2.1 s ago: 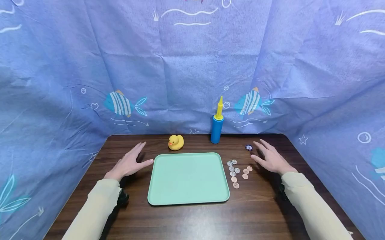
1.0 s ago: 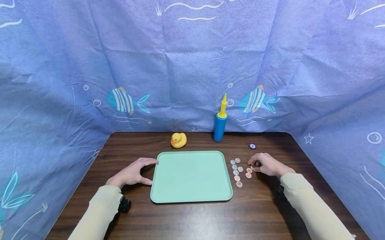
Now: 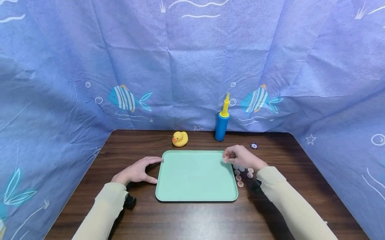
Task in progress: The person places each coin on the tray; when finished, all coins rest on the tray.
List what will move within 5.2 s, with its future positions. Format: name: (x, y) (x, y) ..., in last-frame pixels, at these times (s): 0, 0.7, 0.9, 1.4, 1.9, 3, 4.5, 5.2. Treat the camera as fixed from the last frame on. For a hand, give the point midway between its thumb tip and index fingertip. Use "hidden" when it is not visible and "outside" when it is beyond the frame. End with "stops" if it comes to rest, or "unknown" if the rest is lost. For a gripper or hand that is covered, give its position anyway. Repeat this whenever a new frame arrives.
copper coin: (226, 158) (196, 161) (190, 161) (184, 161) stops
copper coin: (251, 170) (251, 170) (251, 170) (251, 170) hidden (250, 170) (249, 166) (226, 159)
right hand: (224, 161) (194, 162) (189, 162) (182, 162) (202, 160) (250, 172) (250, 168) (224, 160)

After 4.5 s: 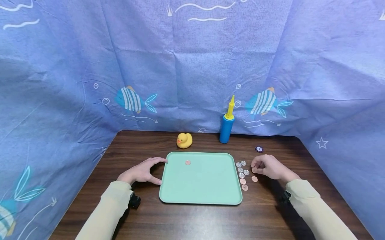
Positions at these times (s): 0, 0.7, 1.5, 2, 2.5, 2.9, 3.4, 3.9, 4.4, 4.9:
copper coin: (254, 169) (230, 161) (205, 161) (199, 162) stops
right hand: (254, 171) (228, 163) (205, 164) (196, 164) (195, 164) (196, 164) (214, 164) (236, 162) (252, 178) (253, 179)

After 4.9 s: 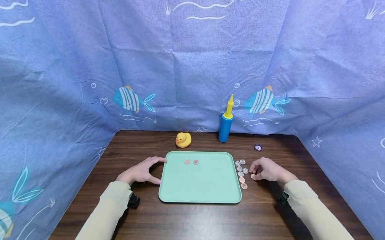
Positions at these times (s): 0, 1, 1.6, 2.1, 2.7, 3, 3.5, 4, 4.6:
copper coin: (253, 177) (253, 175) (253, 172) (235, 162) (213, 162) (208, 162) stops
right hand: (253, 177) (252, 177) (253, 173) (235, 163) (213, 164) (209, 164) (206, 166) stops

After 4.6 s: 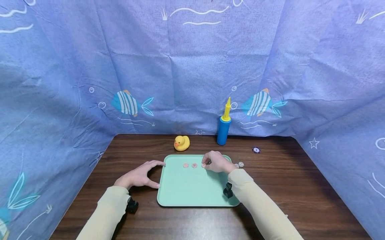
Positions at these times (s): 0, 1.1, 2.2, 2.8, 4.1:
right hand: (203, 167) (221, 164) (242, 177) (241, 183) (243, 183)

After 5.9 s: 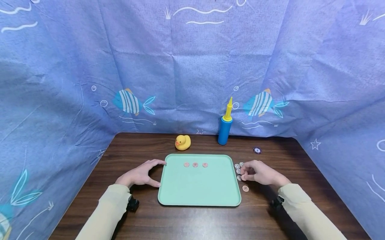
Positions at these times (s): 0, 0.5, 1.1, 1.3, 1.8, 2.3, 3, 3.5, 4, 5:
copper coin: (244, 177) (235, 172) (216, 173) (209, 174) (200, 177) (192, 176) (187, 173) stops
right hand: (244, 179) (233, 174) (215, 176) (208, 177) (198, 179) (191, 177) (187, 174) (186, 173) (202, 173) (239, 176)

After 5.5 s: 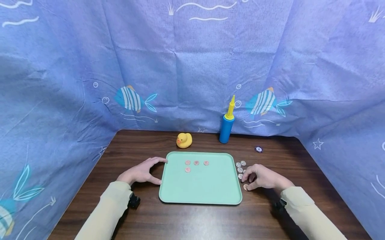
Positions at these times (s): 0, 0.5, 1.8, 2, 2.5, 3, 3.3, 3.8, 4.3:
copper coin: (246, 187) (245, 184) (245, 185) (245, 185) (245, 183) (245, 184) (247, 183) (248, 180) (241, 176)
right hand: (245, 187) (244, 186) (244, 186) (244, 186) (244, 186) (246, 188) (248, 187) (247, 182) (242, 179)

